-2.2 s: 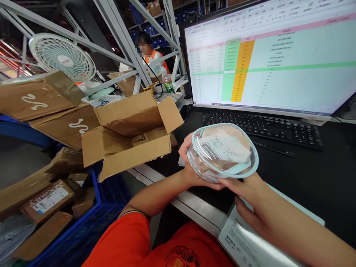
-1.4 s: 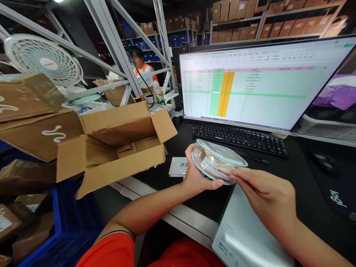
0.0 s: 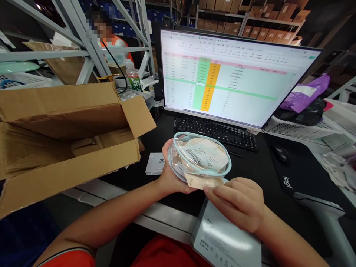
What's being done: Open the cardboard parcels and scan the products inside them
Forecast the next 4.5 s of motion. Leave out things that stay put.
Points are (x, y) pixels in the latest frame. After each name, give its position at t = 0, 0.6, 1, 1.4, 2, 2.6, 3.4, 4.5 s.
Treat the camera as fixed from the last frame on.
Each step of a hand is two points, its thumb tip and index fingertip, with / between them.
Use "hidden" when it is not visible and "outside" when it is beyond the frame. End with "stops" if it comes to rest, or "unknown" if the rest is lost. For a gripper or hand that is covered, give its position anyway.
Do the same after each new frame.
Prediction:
clear oval zip pouch with light blue trim: (199, 159) (197, 169) (196, 164) (197, 165) (196, 169) (195, 166) (195, 168) (194, 168)
beige fabric item with clasp: (204, 179) (196, 176) (199, 177) (197, 180) (196, 185) (198, 181) (197, 184) (197, 185)
left hand: (201, 190)/(175, 140) (192, 181)/(195, 175) (191, 176)/(189, 184) (194, 191)/(191, 197) (193, 207)/(190, 207) (191, 201)/(191, 198) (193, 208)/(189, 204) (198, 208)/(189, 206)
right hand: (214, 191)/(208, 195) (208, 178)/(201, 180) (207, 188)/(203, 185) (204, 186)/(200, 186) (207, 188)/(206, 191) (211, 183)/(207, 183) (205, 188)/(205, 192) (206, 181)/(209, 190)

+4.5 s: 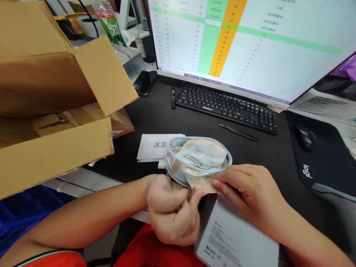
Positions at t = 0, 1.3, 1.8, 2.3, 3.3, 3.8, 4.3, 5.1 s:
clear oval zip pouch with light blue trim: (198, 160) (197, 164) (201, 162) (213, 173) outside outside (248, 266) (236, 258)
beige fabric item with clasp: (201, 183) (200, 190) (209, 187) (249, 181) (256, 232) (259, 220) (250, 215) (234, 205)
right hand: (216, 183)/(219, 192) (214, 191)/(216, 196) (223, 183)/(222, 188) (254, 166)/(254, 173) (246, 212)/(262, 224) (253, 191)/(240, 198) (267, 222)/(261, 216) (243, 200)/(253, 211)

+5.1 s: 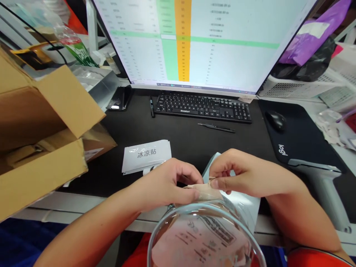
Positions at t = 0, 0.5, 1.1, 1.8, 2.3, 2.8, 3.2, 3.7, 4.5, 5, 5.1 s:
clear oval zip pouch with light blue trim: (206, 237) (203, 229) (197, 229) (197, 231) (188, 229) (192, 226) (191, 229) (197, 240) (152, 198) (167, 180) (175, 176)
beige fabric item with clasp: (205, 193) (195, 187) (191, 189) (192, 189) (182, 190) (184, 188) (180, 193) hidden hidden hidden hidden
left hand: (206, 198)/(201, 195) (195, 197)/(194, 192) (189, 197)/(188, 196) (190, 200)/(190, 192) (177, 225)/(195, 184) (179, 241)/(194, 188) (180, 234)/(189, 185) outside/(173, 204) (140, 223)/outside (185, 205)/(192, 207) (196, 205)/(204, 202)
right hand: (210, 187)/(222, 195) (203, 176)/(210, 190) (192, 179)/(208, 190) (194, 182)/(203, 191) (197, 184)/(204, 192) (199, 180)/(205, 189) (201, 191)/(187, 188) (210, 243)/(206, 226) (218, 165)/(206, 142) (193, 197)/(198, 183) (204, 182)/(205, 175)

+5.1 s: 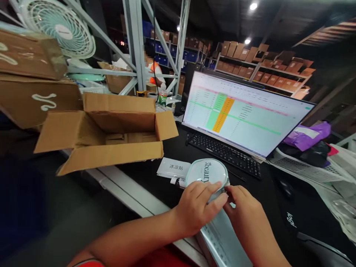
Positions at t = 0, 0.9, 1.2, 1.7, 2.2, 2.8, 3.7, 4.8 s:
clear oval zip pouch with light blue trim: (206, 180) (215, 190) (216, 187) (221, 181) (220, 183) (217, 183) (219, 187) (212, 190)
left hand: (217, 200)/(223, 198) (218, 186)/(216, 185) (222, 190)/(220, 185) (221, 183)/(219, 179) (217, 185)/(218, 180) (212, 184)/(213, 180) (215, 188)/(218, 184) (177, 170)/(181, 160)
right hand: (223, 192)/(223, 191) (227, 187)/(226, 194) (235, 186)/(233, 191) (235, 182)/(231, 185) (236, 178)/(234, 181) (230, 177)/(224, 177) (235, 173)/(234, 176) (280, 185)/(281, 179)

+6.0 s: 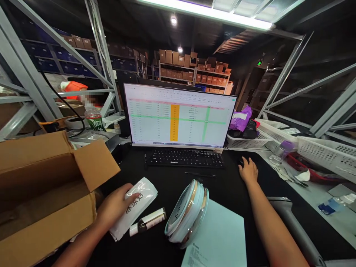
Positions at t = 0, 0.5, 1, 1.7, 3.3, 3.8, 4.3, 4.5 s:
stack of white sachets: (134, 205) (137, 202) (136, 202) (132, 188) (147, 182) (148, 183) (151, 188) (152, 187)
gray handheld barcode scanner: (288, 217) (288, 217) (288, 217) (288, 217) (288, 217) (281, 211) (232, 192) (192, 184)
black computer mouse: (245, 162) (244, 164) (244, 164) (242, 166) (237, 168) stops
left hand: (137, 192)/(135, 193) (137, 187)/(134, 182) (139, 195)/(137, 184) (133, 180)/(133, 177) (139, 186)/(146, 180) (142, 191)/(134, 170) (143, 197)/(141, 172) (142, 200)/(143, 173)
right hand: (240, 164)/(242, 158) (215, 167)/(214, 161) (239, 164)/(244, 158) (238, 164)/(241, 160) unknown

